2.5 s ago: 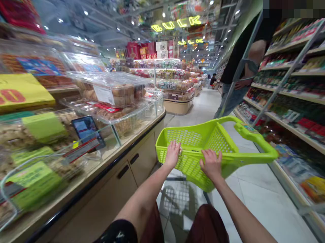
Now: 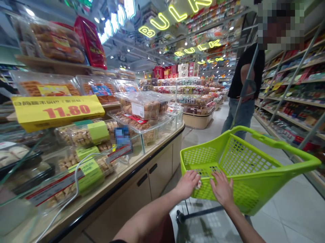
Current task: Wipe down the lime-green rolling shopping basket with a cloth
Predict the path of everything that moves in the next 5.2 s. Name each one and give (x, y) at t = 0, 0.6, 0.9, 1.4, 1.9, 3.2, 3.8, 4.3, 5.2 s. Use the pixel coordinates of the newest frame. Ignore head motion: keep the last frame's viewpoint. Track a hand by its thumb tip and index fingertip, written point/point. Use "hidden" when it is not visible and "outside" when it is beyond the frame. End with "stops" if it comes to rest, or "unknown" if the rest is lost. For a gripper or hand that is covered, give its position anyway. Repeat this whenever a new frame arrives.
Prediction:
lime-green rolling shopping basket: (238, 170) (229, 165) (226, 165) (223, 164) (219, 159) (216, 160) (217, 160) (217, 160) (220, 162)
small white cloth: (199, 182) (200, 185) (196, 179) (195, 173) (210, 188) (213, 190) (215, 190) (217, 191) (216, 187)
left hand: (195, 184)/(199, 177) (198, 187)/(205, 183) (194, 178)/(199, 176) (192, 175)/(197, 171) (206, 189)/(214, 185) (210, 193)/(217, 190) (210, 194)/(218, 190) (213, 194)/(220, 188) (213, 192)/(220, 189)
right hand: (212, 179)/(211, 175) (224, 182)/(222, 182) (230, 182)/(227, 183) (232, 185)/(236, 177) (231, 185)/(235, 177) (233, 184)/(232, 176) (233, 184)/(233, 176) (233, 185)/(233, 177) (165, 201)/(157, 202)

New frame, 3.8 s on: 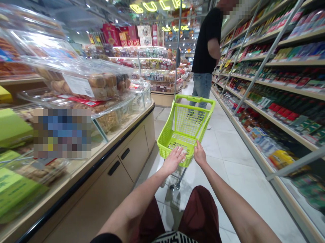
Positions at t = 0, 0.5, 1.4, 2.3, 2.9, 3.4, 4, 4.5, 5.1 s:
small white cloth: (183, 155) (185, 155) (184, 152) (175, 150) (178, 153) (189, 155) (188, 159) (168, 148) (178, 154)
left hand: (180, 159)/(185, 154) (182, 158)/(187, 152) (182, 157)/(187, 153) (173, 153)/(176, 149) (177, 156)/(180, 152) (189, 162)/(193, 157) (186, 163)/(190, 158) (168, 150)/(170, 146) (175, 157)/(180, 152)
right hand: (196, 147)/(196, 141) (196, 147)/(196, 141) (134, 182)/(127, 185) (193, 149)/(192, 144) (193, 149)/(192, 143) (193, 148)/(191, 142) (193, 148)/(195, 142) (191, 147)/(193, 140) (191, 145)/(190, 142)

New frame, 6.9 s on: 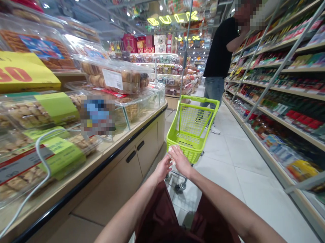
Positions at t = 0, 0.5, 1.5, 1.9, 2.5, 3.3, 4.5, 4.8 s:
lime-green rolling shopping basket: (191, 130) (190, 130) (192, 129) (193, 129) (194, 131) (193, 128) (197, 132) (200, 132)
small white cloth: (171, 156) (172, 157) (188, 160) (194, 154) (199, 157) (189, 145) (219, 146) (203, 152)
left hand: (169, 156)/(172, 155) (169, 169)/(168, 161) (183, 179)/(186, 164) (184, 177)/(186, 163) (190, 178)/(193, 164) (174, 150)/(178, 141) (192, 160)/(195, 149) (192, 151)/(196, 145)
right hand: (175, 158)/(167, 152) (172, 164)/(169, 163) (188, 170)/(183, 166) (195, 165)/(189, 157) (202, 166)/(199, 155) (190, 155)/(184, 147) (218, 149)/(215, 145) (206, 158)/(199, 151)

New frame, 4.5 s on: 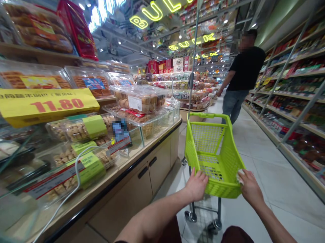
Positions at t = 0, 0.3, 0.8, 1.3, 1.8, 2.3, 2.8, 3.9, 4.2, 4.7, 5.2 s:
lime-green rolling shopping basket: (212, 155) (215, 156) (219, 160) (227, 165) (220, 160) (219, 159) (221, 160) (220, 161) (217, 157) (215, 156) (212, 154)
small white cloth: (240, 176) (220, 181) (246, 192) (252, 188) (260, 184) (225, 167) (232, 169) (218, 163) (224, 165) (248, 178) (248, 179)
left hand: (205, 189)/(208, 176) (205, 179)/(210, 171) (228, 190)/(227, 178) (206, 163)/(208, 154) (201, 164)/(208, 154) (199, 164)/(206, 154) (201, 164)/(205, 153) (192, 158)/(196, 148) (195, 162)/(199, 151) (202, 170)/(207, 158) (215, 181)/(222, 169)
right hand: (240, 180)/(236, 173) (223, 189)/(215, 180) (251, 198)/(241, 188) unknown

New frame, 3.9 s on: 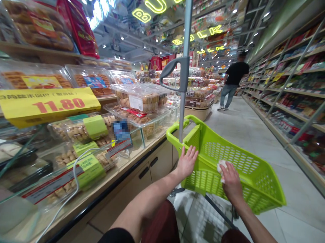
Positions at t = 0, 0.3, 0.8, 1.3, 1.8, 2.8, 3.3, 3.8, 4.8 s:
lime-green rolling shopping basket: (223, 165) (220, 162) (219, 160) (216, 158) (215, 156) (216, 157) (219, 163) (211, 162) (216, 163)
small white cloth: (222, 167) (228, 170) (254, 185) (254, 186) (257, 185) (216, 161) (190, 127) (176, 128) (181, 130)
left hand: (194, 162)/(198, 151) (197, 166)/(202, 154) (204, 174)/(209, 162) (218, 186)/(226, 174) (219, 182)/(226, 171) (190, 160)/(193, 147) (174, 138)/(172, 125) (172, 144)/(171, 131) (175, 149)/(173, 135)
right hand: (225, 176)/(220, 166) (231, 179)/(226, 166) (253, 195)/(248, 181) (256, 198)/(250, 184) (256, 194)/(250, 182) (220, 167)/(215, 159) (194, 137)/(188, 128) (180, 137)/(174, 132) (183, 138)/(177, 133)

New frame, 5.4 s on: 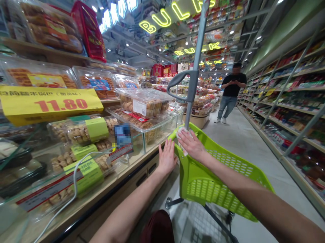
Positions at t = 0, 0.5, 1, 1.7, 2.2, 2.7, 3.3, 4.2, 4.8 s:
small white cloth: (182, 136) (182, 142) (183, 139) (182, 161) (179, 170) (187, 180) (190, 181) (212, 179) (224, 185)
left hand: (175, 157)/(174, 142) (175, 157)/(175, 143) (175, 159)/(174, 144) (175, 168)/(175, 154) (174, 188)/(176, 172) unknown
right hand: (183, 145)/(177, 140) (184, 149)/(178, 144) (184, 147)/(178, 141) (183, 168)/(178, 162) (182, 180)/(177, 171) (187, 188)/(182, 180) (189, 189)/(185, 182) (213, 188)/(209, 176) (225, 197)/(221, 184)

